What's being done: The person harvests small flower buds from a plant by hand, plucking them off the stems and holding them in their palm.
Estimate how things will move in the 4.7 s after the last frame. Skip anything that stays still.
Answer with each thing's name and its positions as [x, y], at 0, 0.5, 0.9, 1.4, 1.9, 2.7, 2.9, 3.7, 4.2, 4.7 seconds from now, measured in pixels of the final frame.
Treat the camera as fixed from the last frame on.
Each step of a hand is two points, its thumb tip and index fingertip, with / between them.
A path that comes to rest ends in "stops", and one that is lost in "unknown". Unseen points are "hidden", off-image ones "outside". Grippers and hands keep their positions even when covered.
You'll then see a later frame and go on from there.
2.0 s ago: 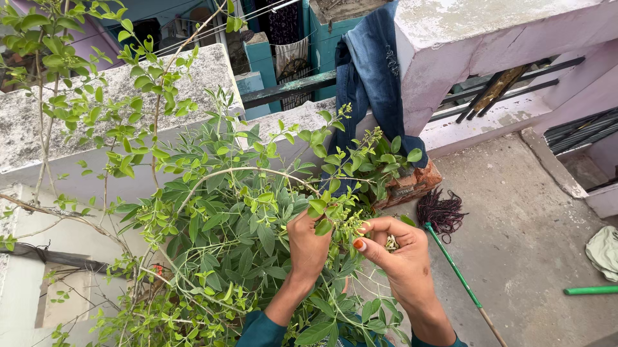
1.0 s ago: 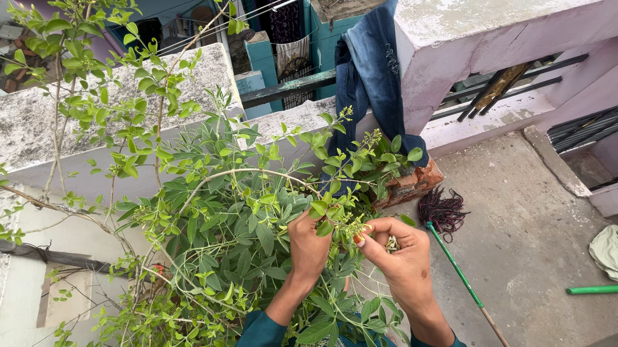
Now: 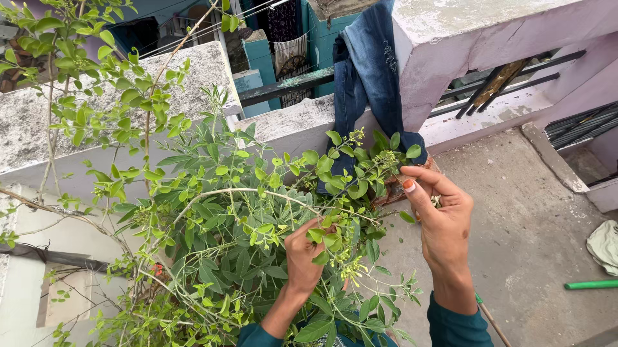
leafy flowering branch: [320, 215] [320, 223] [320, 221] [317, 222] [315, 222] [316, 225] stops
handful of small flower buds: [435, 200] [422, 190] [422, 187] [424, 194] [426, 201] [424, 206] [438, 202] [428, 209] [421, 214] hidden
left hand: [329, 236]/[336, 226] [330, 247]/[335, 232] [324, 247]/[331, 236] [322, 250]/[329, 245] [323, 250]/[328, 248] [322, 248]/[330, 246] [322, 249]/[331, 249] [322, 251]/[329, 245] stops
right hand: [408, 185]/[408, 171] [394, 178]/[393, 159] [397, 177]/[394, 169] [430, 163]/[420, 156] [402, 186]/[399, 177] [400, 190]/[401, 184] [417, 184]/[416, 180] [422, 184]/[416, 182] [401, 194]/[399, 187] [387, 194]/[387, 183]

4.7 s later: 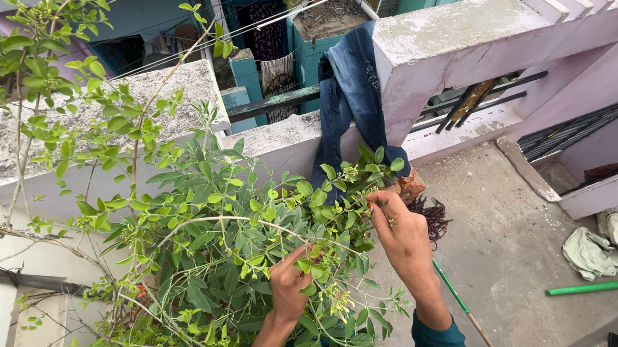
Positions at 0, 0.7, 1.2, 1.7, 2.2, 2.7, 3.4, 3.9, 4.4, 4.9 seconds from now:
leafy flowering branch: [307, 241] [308, 242] [310, 245] [311, 245] [311, 246] [311, 247] [312, 246] [313, 246] [310, 239] [295, 188]
left hand: [311, 266]/[317, 258] [314, 267]/[318, 255] [318, 271]/[321, 258] [317, 271]/[321, 258] [315, 270]/[321, 255] [317, 273]/[320, 259] [317, 272]/[322, 256] [317, 272]/[321, 259] [313, 264]/[318, 256] [313, 222]/[309, 201]
right hand: [373, 207]/[373, 196] [402, 194]/[397, 189] [368, 186]/[368, 179] [367, 187]/[368, 183] [368, 186]/[370, 180] [369, 186]/[372, 181] [376, 189]/[369, 181] [370, 184]/[367, 175] [405, 179]/[401, 175] [412, 205]/[401, 207]

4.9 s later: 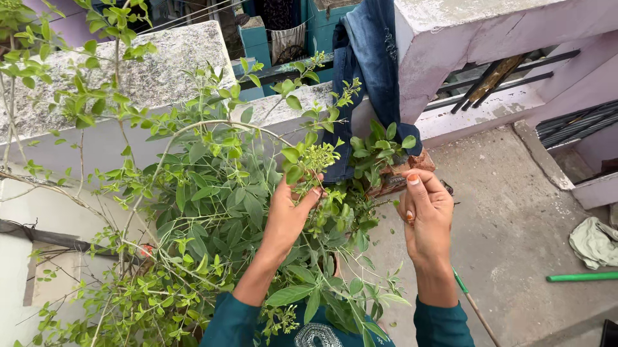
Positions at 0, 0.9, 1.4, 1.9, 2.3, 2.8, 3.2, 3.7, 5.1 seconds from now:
leafy flowering branch: [301, 154] [297, 129] [291, 131] [292, 136] [292, 138] [293, 137] [300, 142] [288, 133] [283, 133]
handful of small flower buds: hidden hidden hidden [388, 213] [406, 207] [392, 210] hidden hidden hidden
left hand: [317, 189]/[315, 169] [324, 176]/[317, 160] [317, 180]/[310, 167] [319, 185]/[312, 172] [316, 185]/[310, 172] [317, 186]/[311, 176] [326, 190]/[320, 181] [315, 185]/[309, 176] [309, 186]/[305, 179]
right hand: [419, 177]/[407, 179] [377, 193]/[372, 190] [417, 188]/[410, 188] [363, 200]/[363, 185] [389, 187]/[387, 178] [369, 197]/[364, 192] [382, 191]/[375, 190] [377, 194]/[371, 190] [360, 193]/[353, 193]

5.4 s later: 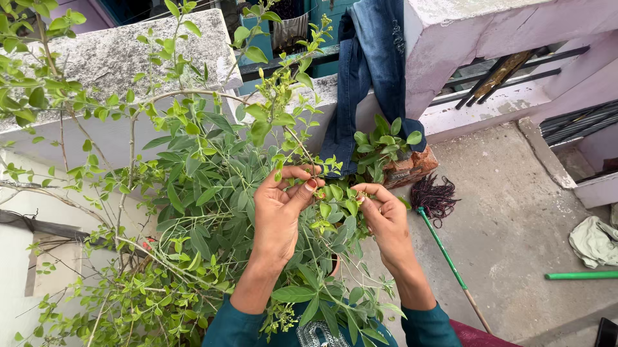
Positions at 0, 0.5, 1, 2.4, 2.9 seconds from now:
leafy flowering branch: [287, 128] [289, 128] [298, 133] [144, 243] [144, 243]
left hand: [312, 183]/[307, 176] [315, 185]/[310, 179] [319, 189]/[311, 182] [238, 289]/[228, 268] outside/[210, 331]
right hand: [361, 198]/[354, 190] [334, 218]/[327, 211] [365, 196]/[357, 197] [339, 190]/[327, 188] [269, 253]/[260, 257]

